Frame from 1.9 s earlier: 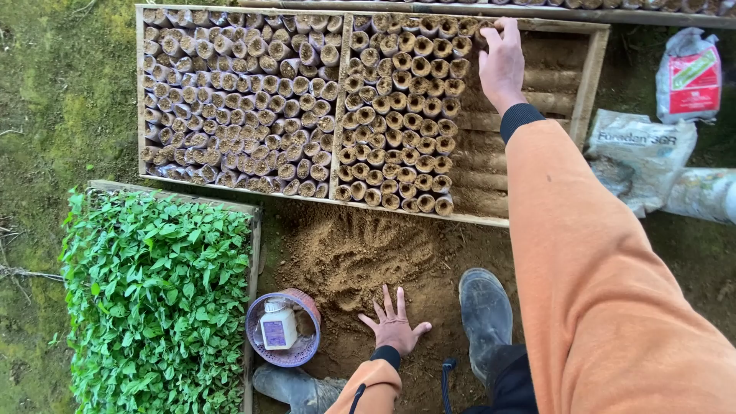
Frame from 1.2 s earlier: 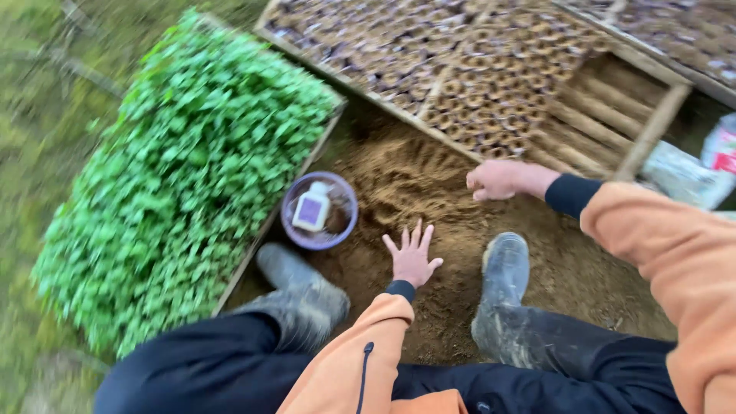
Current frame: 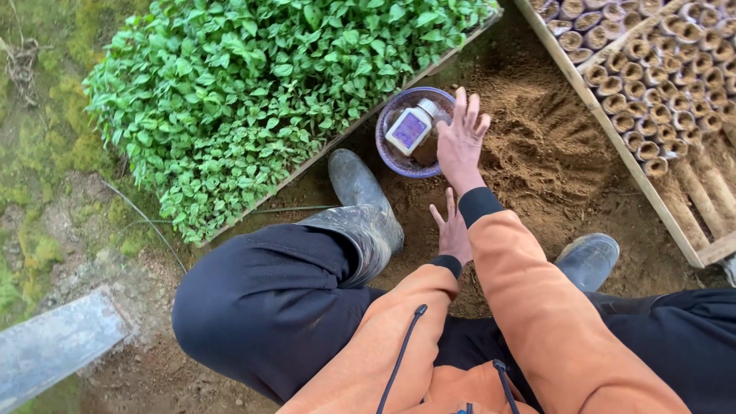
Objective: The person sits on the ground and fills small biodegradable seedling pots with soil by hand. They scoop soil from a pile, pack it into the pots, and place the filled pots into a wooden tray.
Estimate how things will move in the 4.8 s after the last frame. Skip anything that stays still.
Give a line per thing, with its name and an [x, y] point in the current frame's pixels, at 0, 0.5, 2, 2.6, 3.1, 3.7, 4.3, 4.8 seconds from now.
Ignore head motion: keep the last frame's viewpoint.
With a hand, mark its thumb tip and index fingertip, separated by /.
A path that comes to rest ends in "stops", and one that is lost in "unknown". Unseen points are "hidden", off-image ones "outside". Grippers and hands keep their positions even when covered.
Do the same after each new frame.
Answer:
small translucent seedling pot: hidden [439, 130] [575, 187] [560, 179] [549, 190] [551, 184] [545, 183] [545, 174]
left hand: [464, 226]/[469, 198] [469, 226]/[468, 192] [562, 184]/[565, 188] [548, 174]/[545, 181] [553, 178]/[561, 174] [542, 168]/[548, 152] [541, 178]/[533, 171] [545, 174]/[539, 172]
right hand: [446, 130]/[444, 131] [441, 133]/[447, 133] [586, 191]/[584, 190] [572, 184]/[579, 178] [561, 188]/[575, 177] [566, 188]/[580, 176] [564, 187]/[573, 183] [551, 180]/[551, 179]

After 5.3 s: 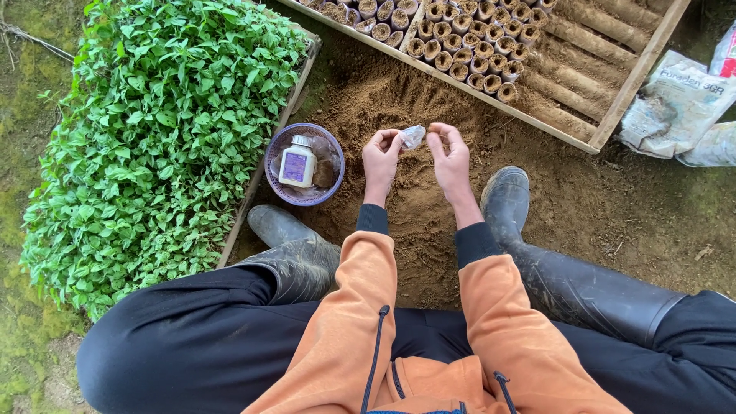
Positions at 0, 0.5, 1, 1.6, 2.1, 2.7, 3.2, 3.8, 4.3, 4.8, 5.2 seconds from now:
small translucent seedling pot: [412, 137] [415, 144] [412, 146] [409, 151] [404, 155] [384, 130] [375, 122] [399, 159] [393, 169] [388, 161] [386, 161]
left hand: [402, 135]/[400, 131] [404, 139]/[399, 132] [391, 132]/[392, 130] [402, 142]/[396, 130] [404, 146]/[397, 126] [366, 125]/[341, 106] [341, 101]/[334, 83] [400, 163]/[404, 145] [406, 180]/[408, 167] [401, 183]/[404, 183] [400, 182]/[402, 182]
right hand: [429, 134]/[428, 126] [425, 135]/[422, 137] [422, 139]/[420, 141] [417, 145]/[420, 141] [405, 153]/[403, 149] [421, 125]/[439, 101] [370, 166]/[381, 128] [406, 154]/[406, 143] [412, 168]/[393, 146] [417, 176]/[411, 149] [419, 153]/[420, 140]

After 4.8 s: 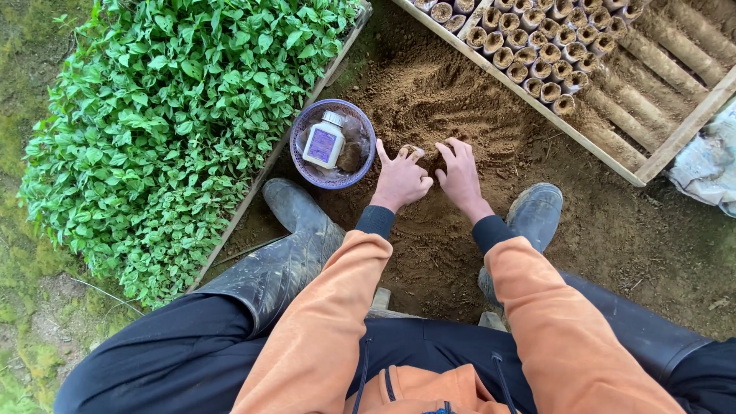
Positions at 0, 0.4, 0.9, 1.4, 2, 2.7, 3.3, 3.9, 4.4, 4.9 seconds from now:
right hand: [438, 172]/[437, 143] [445, 148]/[449, 135] [438, 166]/[434, 149] [451, 148]/[455, 150] [447, 154]/[455, 153] [436, 148]/[445, 152] [443, 142]/[446, 146] [448, 140]/[449, 147] [439, 149]/[438, 123] [442, 151]/[432, 145]

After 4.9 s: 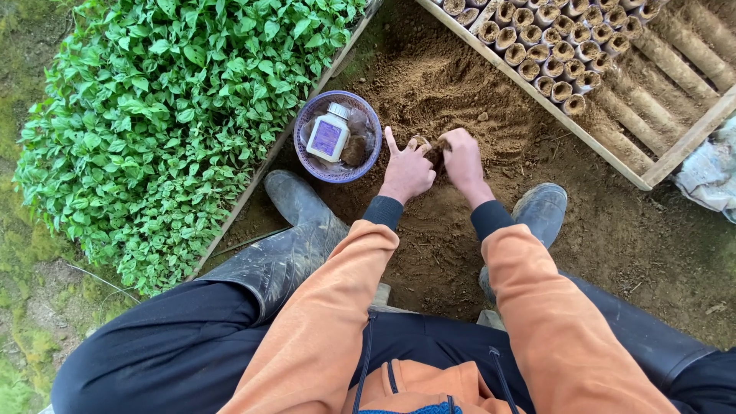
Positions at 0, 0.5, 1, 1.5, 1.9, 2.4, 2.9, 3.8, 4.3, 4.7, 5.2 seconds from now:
left hand: [426, 171]/[425, 166] [429, 168]/[427, 159] [427, 170]/[424, 166] [425, 170]/[420, 161] [425, 168]/[420, 162] [425, 165]/[424, 154] [424, 171]/[420, 163] [407, 162]/[410, 159] [412, 137]/[422, 144] [414, 130]/[430, 135] [417, 128]/[432, 132]
right hand: [447, 148]/[438, 141] [443, 151]/[422, 122] [441, 155]/[437, 135] [440, 148]/[421, 135] [438, 159]/[428, 142] [431, 155]/[410, 131] [435, 153]/[427, 143] [433, 157]/[429, 137] [422, 164]/[420, 140] [451, 151]/[440, 133] [453, 141]/[447, 131]

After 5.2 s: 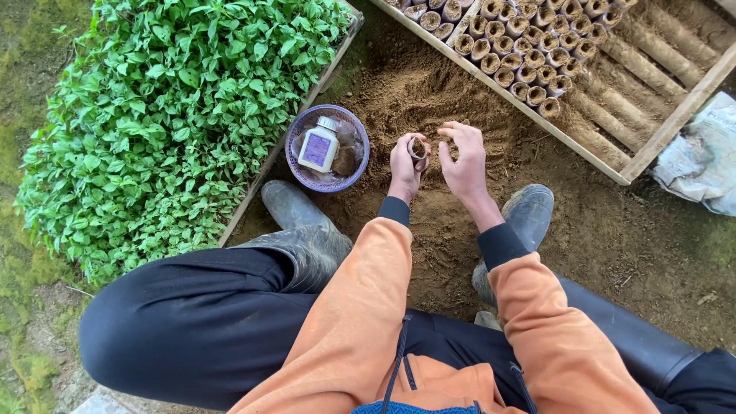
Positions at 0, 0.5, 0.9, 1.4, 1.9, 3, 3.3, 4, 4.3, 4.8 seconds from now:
small translucent seedling pot: [417, 148] [415, 149] [414, 150] [410, 150] [397, 150] [424, 146] [424, 144] [417, 146] stops
left hand: [408, 133]/[423, 137] [409, 135]/[424, 140] [406, 135]/[421, 138] [404, 135]/[419, 138] [391, 137]/[401, 138] [415, 135]/[425, 138] [415, 135]/[429, 138] [410, 134]/[422, 136] [403, 135]/[415, 140] [407, 138]/[418, 141]
right hand: [442, 141]/[437, 131] [421, 159]/[419, 149] [419, 153]/[422, 152] [466, 144]/[454, 130] [438, 164]/[435, 145] [422, 152]/[428, 133] [422, 158]/[421, 143] [442, 143]/[440, 127] [426, 174]/[422, 149] [424, 144]/[422, 139]

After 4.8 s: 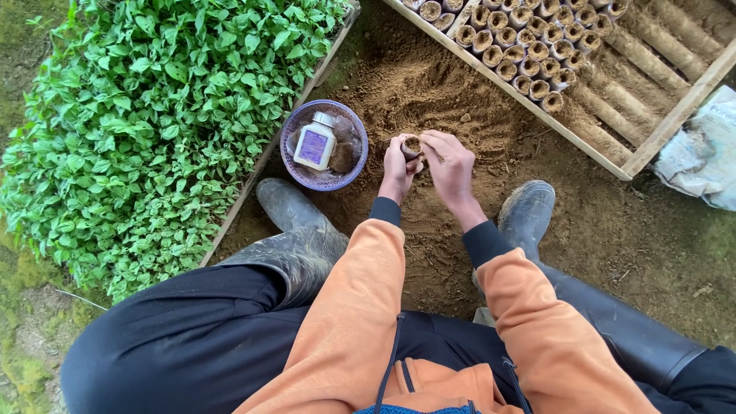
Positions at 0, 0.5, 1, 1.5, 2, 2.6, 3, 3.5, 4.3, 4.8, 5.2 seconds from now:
left hand: [404, 135]/[415, 139] [415, 132]/[427, 136] [414, 132]/[426, 135] [414, 128]/[426, 131] [409, 129]/[425, 128] [407, 129]/[422, 130] [407, 128]/[422, 128] [406, 127]/[421, 131] [389, 132]/[398, 131] [398, 132]/[411, 131] [400, 135]/[414, 132]
right hand: [422, 143]/[419, 138] [446, 131]/[447, 122] [456, 125]/[453, 127] [469, 122]/[441, 93] [435, 148]/[415, 134] [437, 150]/[415, 134] [433, 153]/[409, 134] [433, 151]/[411, 139] [429, 151]/[424, 148] [406, 154]/[421, 122] [402, 158]/[405, 137]

